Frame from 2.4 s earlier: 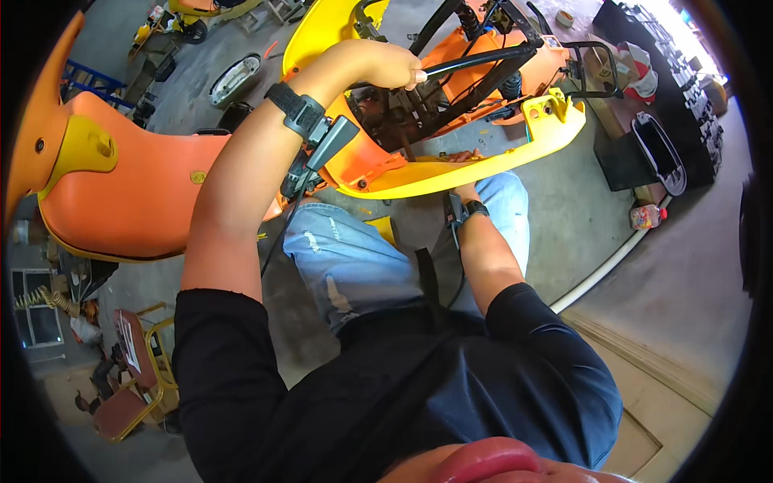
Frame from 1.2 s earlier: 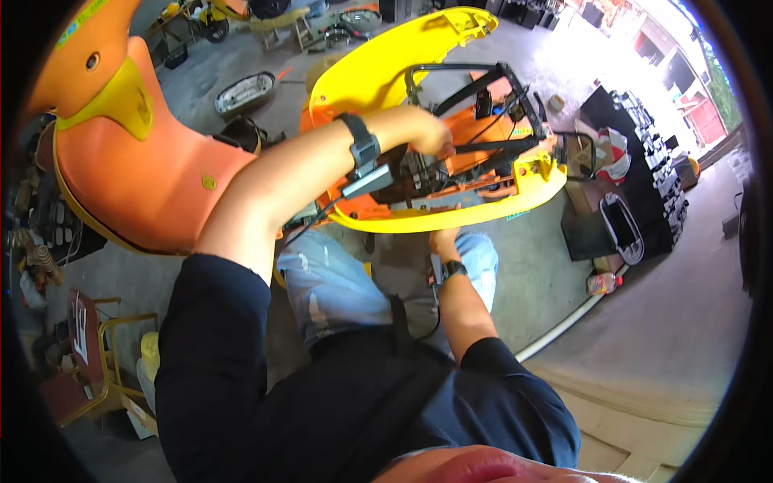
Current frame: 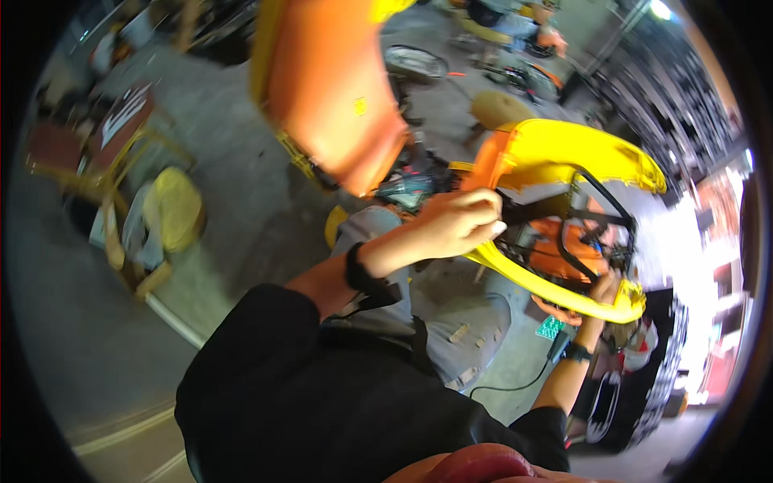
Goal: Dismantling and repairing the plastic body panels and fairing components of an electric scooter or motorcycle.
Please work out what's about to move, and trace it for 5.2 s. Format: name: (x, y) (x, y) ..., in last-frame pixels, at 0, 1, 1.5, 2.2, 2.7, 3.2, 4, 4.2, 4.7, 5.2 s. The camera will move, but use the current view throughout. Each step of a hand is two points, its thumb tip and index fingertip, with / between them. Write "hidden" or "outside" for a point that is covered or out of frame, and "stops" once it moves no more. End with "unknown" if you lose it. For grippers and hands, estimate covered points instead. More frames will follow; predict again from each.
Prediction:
yellow and orange body fairing: (501, 169) (479, 183) (497, 185) (489, 175) (473, 157) (510, 121) (571, 84) (611, 76) (678, 62) hidden
left hand: (496, 227)/(488, 222) (507, 227)/(493, 228) (495, 170)/(490, 149) (475, 129)/(470, 133) (453, 109)/(452, 112) (494, 84)/(489, 84) (570, 43)/(544, 36) (612, 37)/(590, 25) (652, 60)/(619, 37) unknown
right hand: (609, 272)/(608, 270) (610, 282)/(603, 289) (615, 272)/(612, 275) (625, 246)/(620, 259) (623, 247)/(617, 266) (611, 251)/(608, 266) (595, 253)/(593, 265) (602, 261)/(593, 269) unknown

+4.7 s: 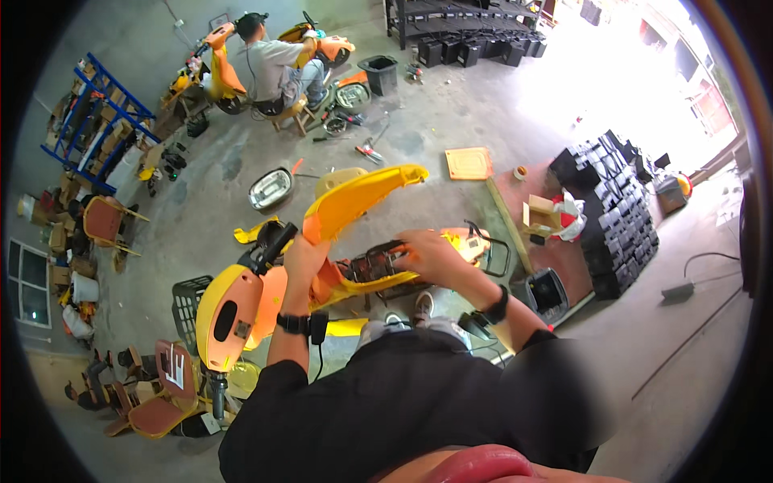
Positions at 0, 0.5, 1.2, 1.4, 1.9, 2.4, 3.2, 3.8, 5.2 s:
yellow and orange body fairing: (332, 235) (375, 213) (566, 188) (571, 194) (583, 211) (589, 192) (548, 125) (542, 81) (526, 147)
left hand: (325, 242)/(306, 242) (365, 217)/(342, 211) (570, 190)/(556, 173) (545, 191)/(534, 186) (434, 345)/(428, 347) (461, 332)/(462, 336) (503, 294)/(503, 297) (507, 330)/(507, 327) (514, 250)/(518, 252)
right hand: (404, 262)/(405, 237) (396, 287)/(397, 258) (562, 176)/(555, 180) (583, 177)/(574, 179) (621, 187)/(615, 191) (621, 163)/(616, 161) (558, 88)/(554, 91) (562, 54)/(562, 66) (531, 125)/(538, 133)

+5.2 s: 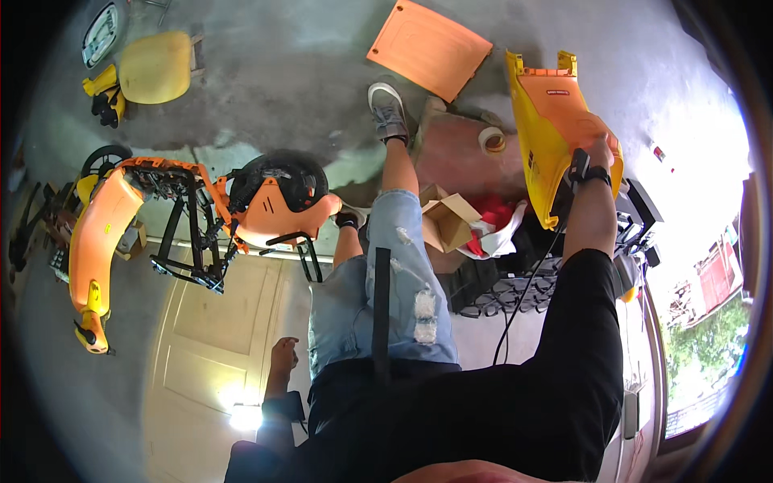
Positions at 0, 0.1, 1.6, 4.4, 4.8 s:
yellow and orange body fairing: (556, 133) (559, 133) (331, 403) stops
orange electric scooter: (169, 193) (169, 193) (169, 193) (169, 193) (154, 204)
left hand: (292, 342)/(297, 342) (291, 341)/(296, 342) (333, 313)/(339, 308) (327, 245)/(329, 239) (284, 269)/(285, 263)
right hand: (603, 132)/(594, 147) (602, 130)/(596, 149) (578, 159)/(574, 152) (86, 340)/(72, 340) (91, 302)/(70, 299)

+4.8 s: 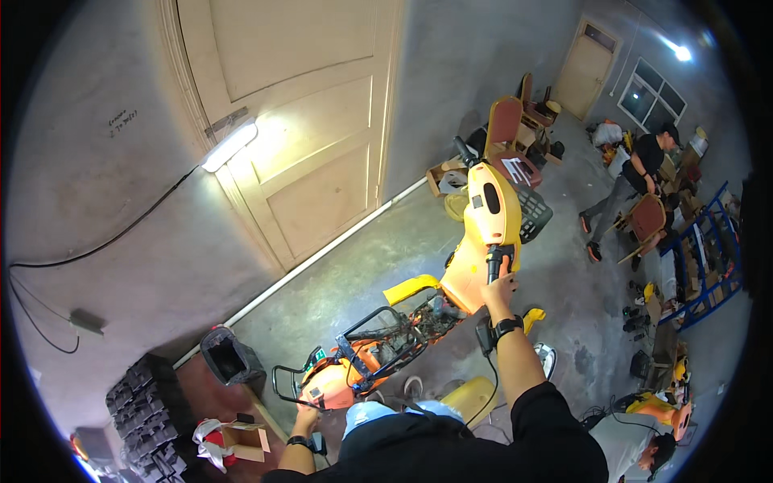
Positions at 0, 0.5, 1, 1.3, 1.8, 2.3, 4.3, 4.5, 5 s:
left hand: (316, 407)/(319, 410) (324, 430)/(327, 434) (358, 400)/(358, 406) (385, 402)/(385, 404) (383, 439)/(386, 442) (378, 428)/(381, 425) (372, 391)/(372, 387) (373, 382)/(370, 382) (370, 371)/(366, 379)
right hand: (487, 284)/(518, 274) (544, 263)/(555, 239) (546, 254)/(553, 238) (540, 261)/(551, 241) (540, 252)/(549, 233) (540, 270)/(542, 255) (399, 335)/(405, 334) (396, 333)/(403, 330) (393, 331)/(396, 325)

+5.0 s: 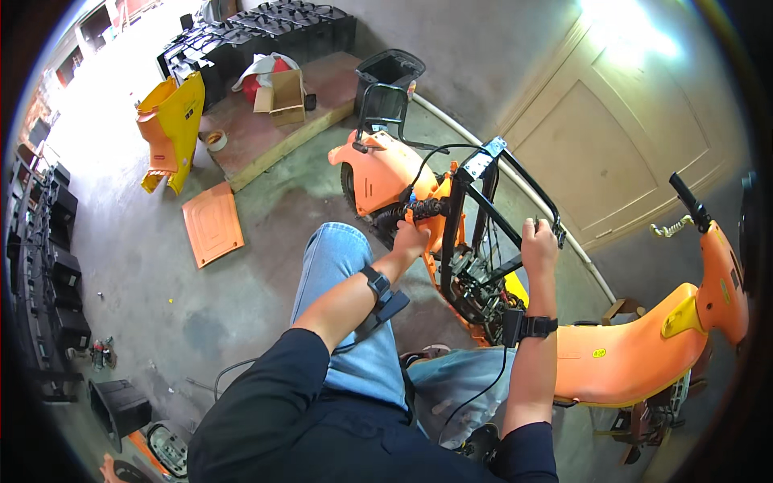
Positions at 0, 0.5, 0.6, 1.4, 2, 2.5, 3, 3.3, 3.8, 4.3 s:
orange inner fender panel: (432, 229) (444, 233) (441, 232) (459, 223) (450, 228) (451, 225) (448, 228) (450, 224) (454, 215) (461, 215)
left hand: (428, 227)/(407, 227) (431, 232)/(421, 231) (428, 233)/(422, 234) (428, 246)/(423, 246) (429, 239)/(434, 231) (418, 250)/(420, 241) (423, 255)/(420, 250) (435, 245)/(436, 245) (428, 251)/(422, 243) (426, 248)/(429, 235)
right hand: (532, 223)/(535, 234) (534, 223)/(535, 237) (535, 223)/(534, 238) (541, 222)/(535, 239) (494, 286)/(498, 278) (463, 249)/(462, 247) (441, 249)/(443, 244) (482, 238)/(477, 245) (494, 198)/(487, 210) (476, 192)/(471, 201)

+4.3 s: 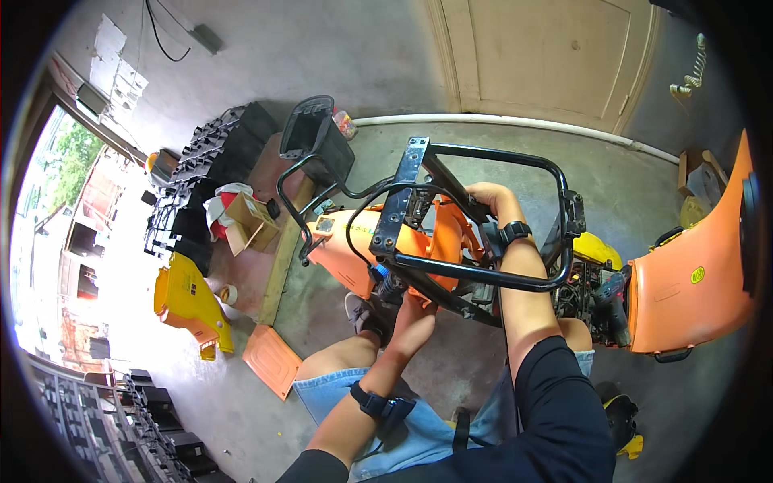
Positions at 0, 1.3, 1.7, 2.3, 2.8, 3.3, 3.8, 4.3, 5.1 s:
orange inner fender panel: (444, 248) (446, 261) (441, 274) (438, 274) (432, 274) (443, 283) (431, 291) (443, 292) (432, 294)
left hand: (434, 303)/(431, 285) (433, 322)/(423, 312) (429, 340)/(421, 336) (445, 304)/(445, 293) (440, 285)/(426, 270) (429, 325)/(428, 322) (403, 331)/(402, 323) (421, 343)/(420, 331) (421, 314)/(418, 315)
right hand: (455, 193)/(458, 206) (462, 175)/(473, 182) (465, 173)/(480, 177) (498, 184)/(498, 194) (485, 274)/(487, 274) (512, 211)/(518, 213) (490, 235)/(508, 254) stops

